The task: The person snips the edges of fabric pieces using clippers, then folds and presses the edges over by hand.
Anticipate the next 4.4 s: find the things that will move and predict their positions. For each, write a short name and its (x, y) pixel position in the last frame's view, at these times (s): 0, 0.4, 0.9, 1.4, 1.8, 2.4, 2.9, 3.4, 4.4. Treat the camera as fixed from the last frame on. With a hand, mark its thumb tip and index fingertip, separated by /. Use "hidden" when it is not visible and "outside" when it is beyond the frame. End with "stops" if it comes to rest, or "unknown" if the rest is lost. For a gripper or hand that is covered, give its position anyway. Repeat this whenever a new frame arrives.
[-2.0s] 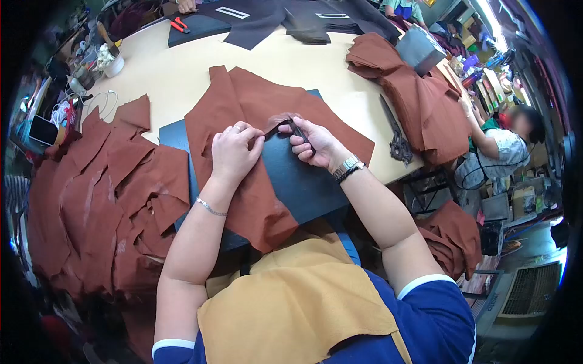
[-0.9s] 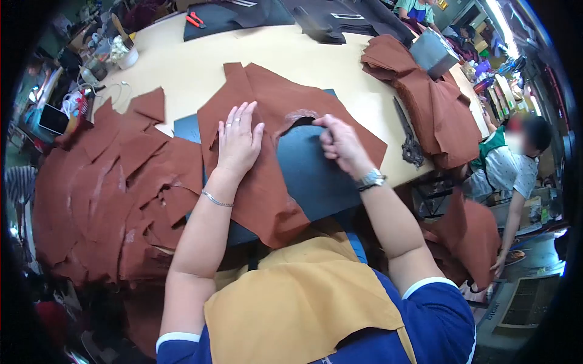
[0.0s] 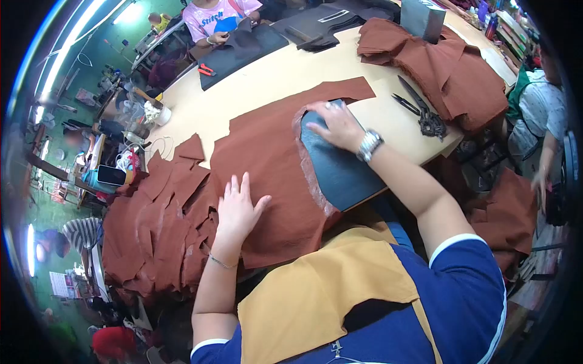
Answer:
rust-brown fabric piece: (266, 164) (271, 168) (263, 176) (257, 182) (259, 173) (267, 170) (268, 171) (266, 173) (274, 173)
left hand: (269, 199)/(242, 173) (307, 174)/(288, 136) (290, 161)/(255, 136) (285, 198)/(261, 160) (323, 183)/(317, 165) (319, 165)/(316, 156) (296, 157)/(303, 157) (290, 150)/(299, 150) (271, 142)/(268, 127)
right hand: (309, 127)/(310, 107) (310, 149)/(323, 146) (312, 137)/(316, 135) (350, 172)/(348, 169) (357, 163)/(348, 148) (330, 158)/(326, 152) (335, 162)/(325, 159) (324, 168)/(318, 159) (337, 184)/(338, 175)

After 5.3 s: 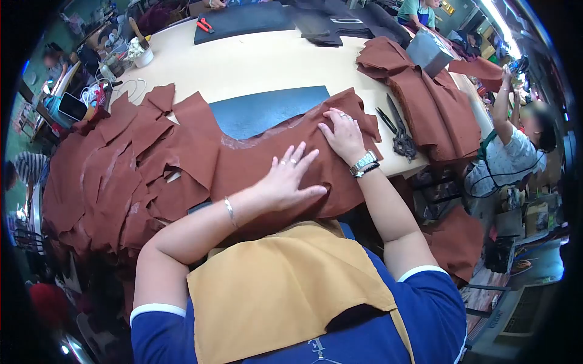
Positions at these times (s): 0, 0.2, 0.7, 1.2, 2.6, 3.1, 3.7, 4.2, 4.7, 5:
rust-brown fabric piece: (278, 159) (291, 167) (294, 168) (290, 174) (286, 179) (283, 181) (268, 187) (264, 190) (257, 191) (253, 192)
left hand: (323, 194)/(312, 153) (295, 192)/(296, 150) (287, 146)/(282, 124) (273, 149)/(270, 144) (263, 161)/(265, 157) (261, 162)/(263, 158) (255, 164)/(254, 161) (235, 166)/(242, 166) (223, 166)/(234, 166) (218, 165)/(225, 163)
right hand: (321, 126)/(328, 115) (316, 128)/(323, 110) (311, 127)/(306, 114) (311, 126)/(305, 115) (306, 139)/(293, 125) (299, 152)/(275, 141) (281, 161)/(269, 152) (279, 170)/(264, 159) (272, 173)/(251, 162) (267, 173)/(246, 164)

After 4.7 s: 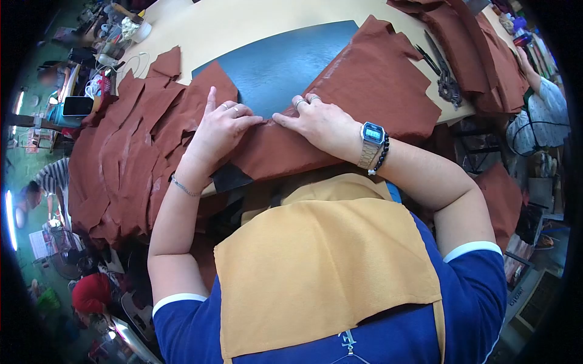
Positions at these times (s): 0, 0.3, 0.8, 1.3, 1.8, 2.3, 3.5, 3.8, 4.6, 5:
black thread clippers: (428, 60) (428, 60) (428, 60) (428, 60) (428, 60) (428, 60) (428, 60) (428, 60) (428, 59) (380, 39)
rust-brown fabric piece: (287, 146) (282, 148) (289, 142) (295, 132) (157, 191) (113, 322) hidden hidden hidden hidden
rust-brown fabric piece: hidden hidden hidden hidden hidden hidden (94, 168) (117, 113) (315, 9) (305, 21)
left hand: (243, 122)/(257, 120) (238, 122)/(246, 119) (234, 125)/(245, 117) (279, 165)/(257, 164) (106, 260)/(108, 242) (105, 289)/(102, 294) (115, 104)/(112, 107) (182, 66)/(179, 50) (232, 63)/(224, 54) (258, 88)/(234, 85)
right hand: (302, 124)/(276, 114) (296, 124)/(270, 117) (304, 125)/(279, 111) (309, 123)/(310, 86) (329, 80)/(324, 64) (323, 91)/(319, 74) (323, 92)/(320, 74) (323, 82)/(323, 64) (432, 65)/(433, 57) (371, 39)/(370, 33)

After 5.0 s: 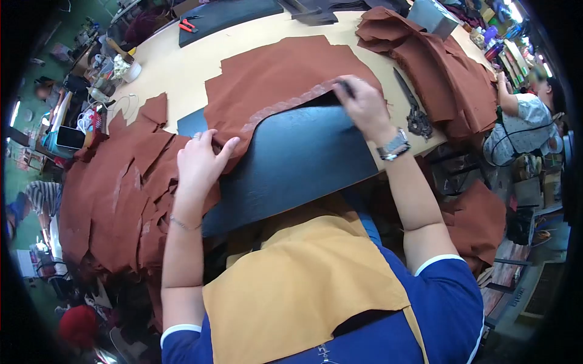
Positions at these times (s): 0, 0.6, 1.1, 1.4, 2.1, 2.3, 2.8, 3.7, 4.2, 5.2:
black thread clippers: (346, 88) (276, 141) (286, 125) (308, 105) (284, 124) (286, 125) (288, 129) (317, 129) (372, 100) (313, 116)
rust-brown fabric piece: (278, 77) (285, 88) (295, 80) (278, 76) (279, 77) (279, 77) (279, 79) (258, 90) (246, 114) (225, 124)
left hand: (237, 142)/(216, 138) (254, 157)/(257, 161) (252, 129)/(259, 129) (246, 136)/(247, 126) (240, 137)/(238, 118) (239, 138)/(236, 121) (239, 137)/(236, 119) (199, 161)/(197, 139) (292, 126)/(289, 102) (287, 120)/(285, 119)
right hand: (338, 90)/(337, 83) (272, 154)/(284, 143) (267, 136)/(277, 136) (306, 107)/(308, 102) (282, 115)/(274, 128) (285, 117)/(276, 129) (285, 119)/(276, 132) (304, 129)/(304, 131) (365, 103)/(370, 100) (313, 106)/(303, 117)

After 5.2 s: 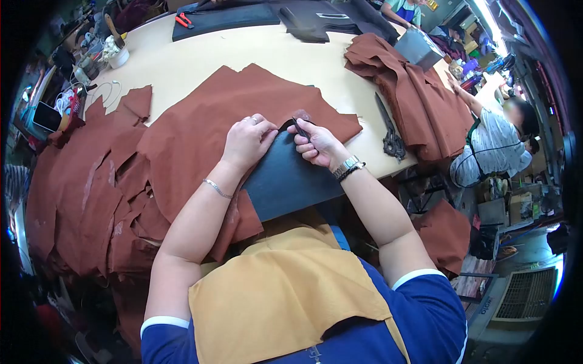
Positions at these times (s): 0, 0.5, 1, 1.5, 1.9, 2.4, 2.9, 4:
black thread clippers: (301, 130) (300, 131) (299, 134) (363, 113) (376, 124) stops
rust-brown fabric piece: (214, 127) (211, 130) (208, 132) (217, 130) (218, 135) (241, 127) (246, 174) (260, 168)
left hand: (277, 131)/(275, 130) (276, 133)/(274, 131) (275, 132)/(273, 130) (248, 162)/(251, 128) (250, 111)/(224, 89) (237, 139)/(225, 103) (247, 191)/(217, 154) (287, 137)/(287, 133)
right hand: (301, 120)/(290, 130) (301, 122)/(291, 132) (298, 125)/(290, 136) (357, 111)/(356, 115) (282, 182)/(285, 147) (331, 132)/(336, 126) (350, 133)/(348, 127) (309, 134)/(304, 130)

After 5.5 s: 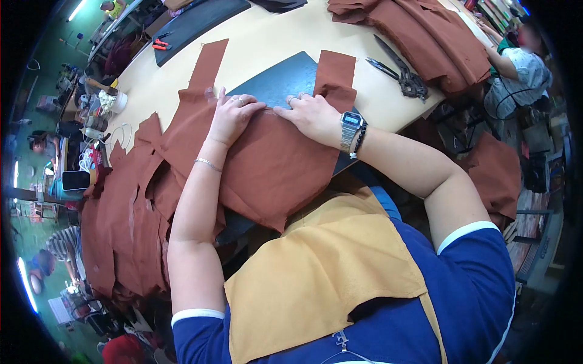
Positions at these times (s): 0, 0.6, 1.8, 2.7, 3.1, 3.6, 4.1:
rust-brown fabric piece: (266, 159) (267, 158) (310, 148) (306, 161) (292, 173) (278, 180) (276, 180)
left hand: (254, 108)/(261, 105) (241, 117)/(238, 100) (281, 124)/(280, 118) (276, 134)/(276, 128) (266, 155)/(267, 150) (255, 162)/(254, 160) (243, 168)/(245, 164)
right hand: (295, 116)/(278, 108) (327, 123)/(321, 112) (307, 96)/(295, 89) (293, 134)/(281, 110) (292, 160)/(276, 130) (283, 176)/(268, 144) (283, 186)/(262, 152)

